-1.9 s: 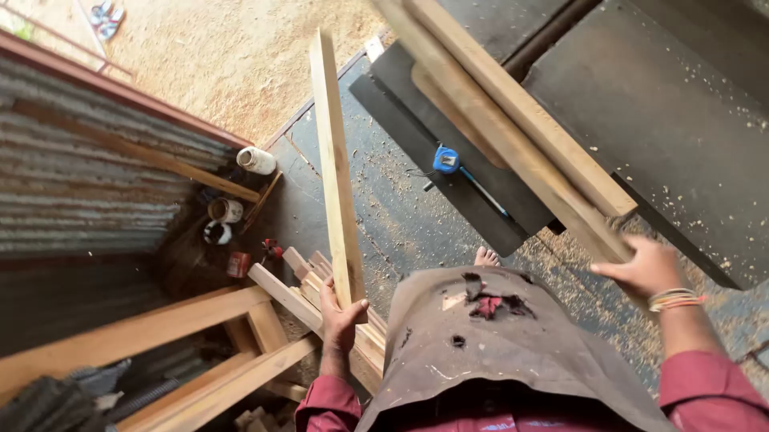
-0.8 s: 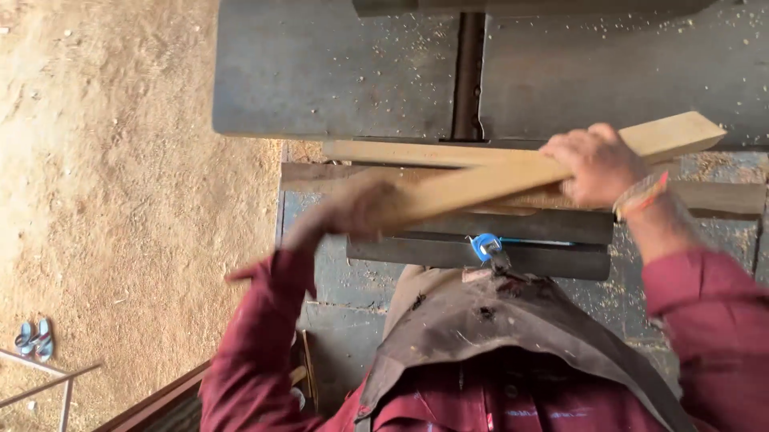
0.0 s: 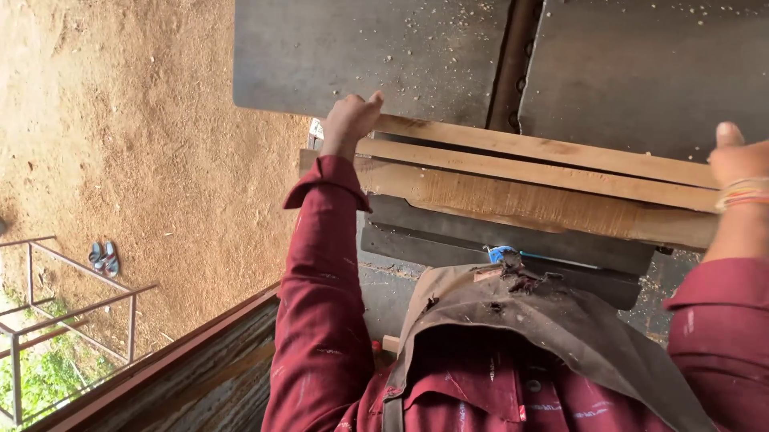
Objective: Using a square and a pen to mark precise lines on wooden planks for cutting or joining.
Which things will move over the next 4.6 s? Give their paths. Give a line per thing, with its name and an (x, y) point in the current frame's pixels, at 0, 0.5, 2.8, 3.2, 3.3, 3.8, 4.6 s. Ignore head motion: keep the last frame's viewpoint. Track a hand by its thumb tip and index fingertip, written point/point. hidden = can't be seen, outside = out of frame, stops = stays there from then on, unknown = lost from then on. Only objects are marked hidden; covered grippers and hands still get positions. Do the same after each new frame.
light wooden plank: (547, 150) (557, 143) (552, 93) stops
long thin brown wooden plank: (529, 202) (529, 202) (547, 146) (567, 136) (566, 140) (558, 130) (564, 136)
left hand: (377, 98)/(362, 111) (380, 114)/(365, 111) (305, 129)/(328, 120) (338, 120)/(354, 122) (340, 121)/(358, 119) (354, 111)/(365, 101) (351, 113)/(336, 126)
right hand: (707, 129)/(737, 147) (713, 155)/(739, 166) unknown

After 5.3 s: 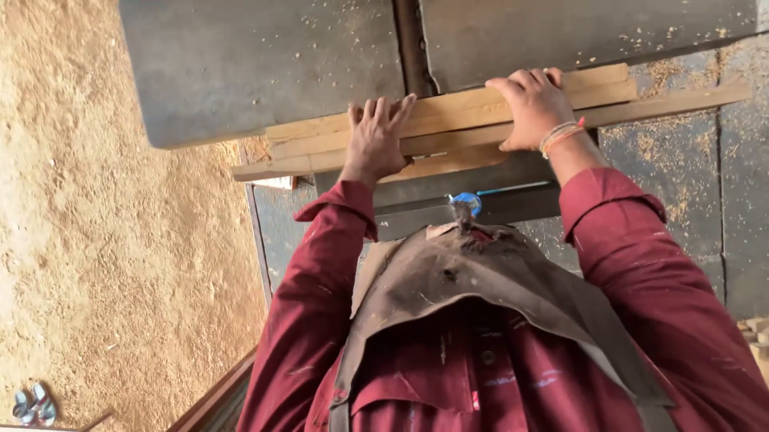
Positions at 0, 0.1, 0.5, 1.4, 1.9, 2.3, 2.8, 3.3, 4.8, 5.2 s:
light wooden plank: (451, 104) (448, 112) (451, 107) (440, 174) stops
long thin brown wooden plank: (493, 134) (492, 142) (482, 139) (515, 166) stops
light wooden plank: (454, 121) (453, 130) (458, 124) (448, 186) stops
blue and white pen: (512, 188) (512, 188) (512, 188) (512, 188) (512, 188) (512, 188) (512, 188) (512, 188) outside (570, 219)
blue tape measure: (466, 205) (466, 205) (466, 205) (466, 205) (466, 205) (491, 235) (468, 242) (439, 234) stops
left hand: (407, 161)/(410, 99) (413, 163)/(413, 100) (416, 157)/(420, 94) (366, 200)/(356, 171) (434, 198)/(428, 178) (488, 249)/(484, 220) (476, 255)/(466, 225) (502, 243)/(479, 230) (538, 214)/(537, 154) (524, 205)/(522, 157)
right hand: (504, 149)/(489, 88) (505, 151)/(490, 89) (517, 154)/(511, 90) (574, 199)/(584, 184) (589, 171)/(587, 172) (621, 175)/(622, 177) (537, 240)/(539, 240) (589, 219)/(602, 220) (678, 191)/(667, 189) (536, 220)/(534, 161)

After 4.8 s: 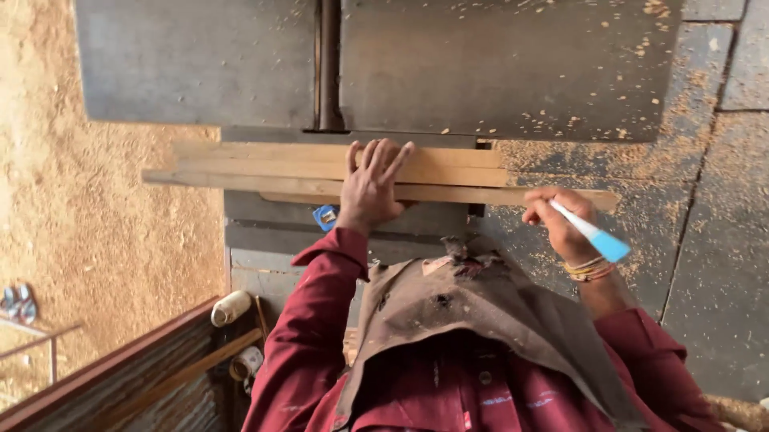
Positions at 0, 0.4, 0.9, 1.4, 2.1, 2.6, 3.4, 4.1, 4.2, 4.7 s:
long thin brown wooden plank: (384, 191) (384, 191) (384, 191) (384, 191) (393, 174) (412, 168) (397, 175) (391, 178) (388, 176) (381, 172)
blue and white pen: (589, 230) (382, 208) (375, 200) (366, 223) (475, 205) (463, 207) (445, 209) (282, 212) (248, 204) (310, 181)
left hand: (412, 205)/(408, 143) (403, 194)/(394, 144) (349, 348)/(342, 341) (361, 335)/(353, 325) (183, 187)/(161, 170) (186, 173)/(172, 162) (164, 154)/(131, 157) (172, 160)/(172, 157) (173, 158)/(171, 154) (166, 157)/(169, 155)
right hand: (536, 204)/(529, 201) (400, 210)/(395, 149) (404, 198)/(388, 146) (391, 205)/(385, 170) (514, 174)/(523, 184) (569, 170)/(573, 165) (488, 202)/(521, 165) (343, 195)/(346, 192) (293, 187)/(294, 185) (353, 174)/(358, 178)

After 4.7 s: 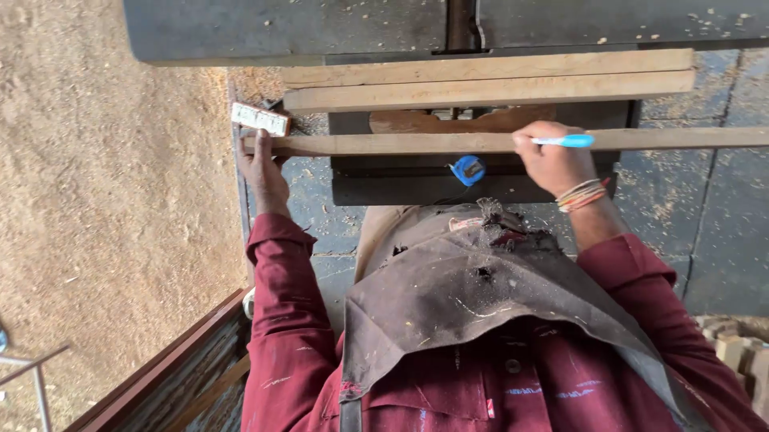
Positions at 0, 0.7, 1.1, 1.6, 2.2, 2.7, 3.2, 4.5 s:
long thin brown wooden plank: (511, 142) (526, 137) (522, 150) (514, 175) stops
light wooden plank: (490, 91) (490, 91) (490, 91) (495, 116) (507, 128) (486, 107) (491, 113) (480, 98)
blue and white pen: (556, 140) (499, 187) (630, 169) (670, 101) (681, 112) (691, 122) (450, 137) (594, 53)
left hand: (259, 131)/(255, 130) (262, 119)/(255, 121) (262, 134)/(246, 131) (284, 114)/(266, 106) (258, 140)/(267, 129) (271, 144)/(267, 118) (268, 151)/(274, 120) (281, 113)/(280, 103)
right hand: (518, 140)/(520, 145) (477, 169)/(473, 160) (625, 150)/(627, 143) (653, 95)/(672, 96) (718, 145)/(711, 143) (681, 106)/(698, 97) (426, 128)/(423, 120) (555, 85)/(549, 64)

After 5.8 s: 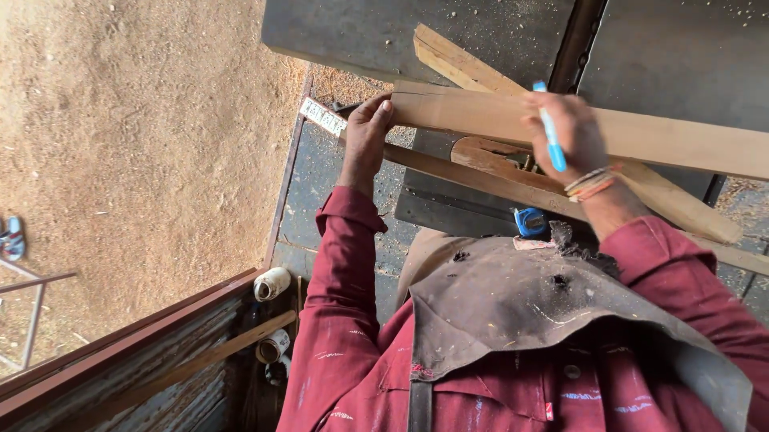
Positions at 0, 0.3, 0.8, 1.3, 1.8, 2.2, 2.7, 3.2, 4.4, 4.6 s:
light wooden plank: (589, 132) (593, 124) (614, 136) (609, 144) (608, 161) (611, 161) (615, 167) (609, 156) stops
blue and white pen: (549, 126) (618, 128) (634, 144) (640, 154) (641, 168) (641, 164) (632, 171) (621, 165) (608, 161) (607, 159)
left hand: (387, 104)/(393, 92) (405, 99)/(412, 89) (413, 101)/(428, 99) (433, 92)/(447, 78) (422, 100)/(447, 85) (432, 127)/(443, 88) (430, 130)/(443, 80) (429, 121)/(431, 70) (423, 96)/(427, 84) (423, 96)/(426, 81)
right hand: (526, 121)/(530, 102) (569, 153)/(610, 103) (588, 164)/(627, 123) (596, 179)/(631, 135) (598, 191)/(628, 149) (599, 188)/(622, 148) (581, 202)/(620, 154) (575, 186)/(620, 148) (566, 175)/(605, 138) (563, 174)/(604, 134)

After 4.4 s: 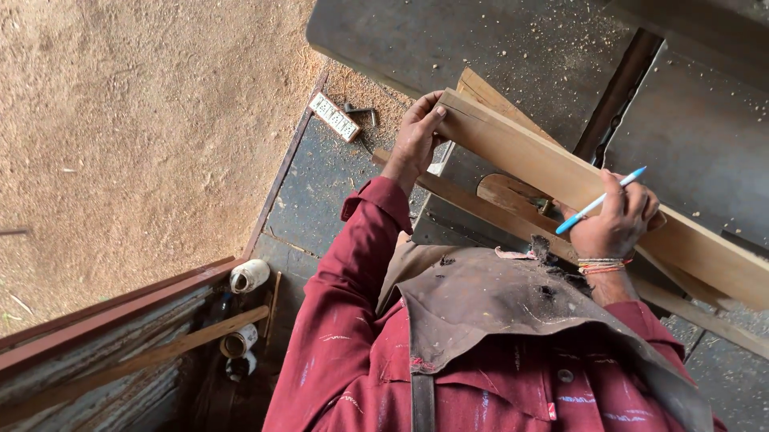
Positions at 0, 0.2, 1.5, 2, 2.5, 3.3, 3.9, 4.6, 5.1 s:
long thin brown wooden plank: (571, 250) (571, 250) (571, 250) (571, 250) (571, 250) (571, 250) (571, 250) (619, 252) (624, 251)
light wooden plank: (607, 198) (607, 194) (622, 187) (631, 178) (627, 182) (647, 183) (585, 189) (614, 202) (614, 202)
blue and white pen: (601, 200) (601, 198) (593, 178) (723, 236) (566, 213) (701, 239) (614, 224) (754, 304) (721, 312)
left hand: (442, 105)/(447, 95) (442, 106)/(447, 93) (440, 99)/(449, 82) (443, 89)/(450, 76) (451, 78)/(454, 67) (452, 78)/(455, 67) (387, 57)/(387, 75) (379, 120)/(373, 125) (376, 130)/(398, 133)
right hand: (560, 206)/(603, 178) (558, 205)/(602, 174) (571, 157)/(568, 149) (702, 213)/(697, 209) (558, 193)/(556, 182) (682, 230)/(720, 217) (614, 217)/(626, 196) (735, 290)/outside (738, 285)/(731, 318)

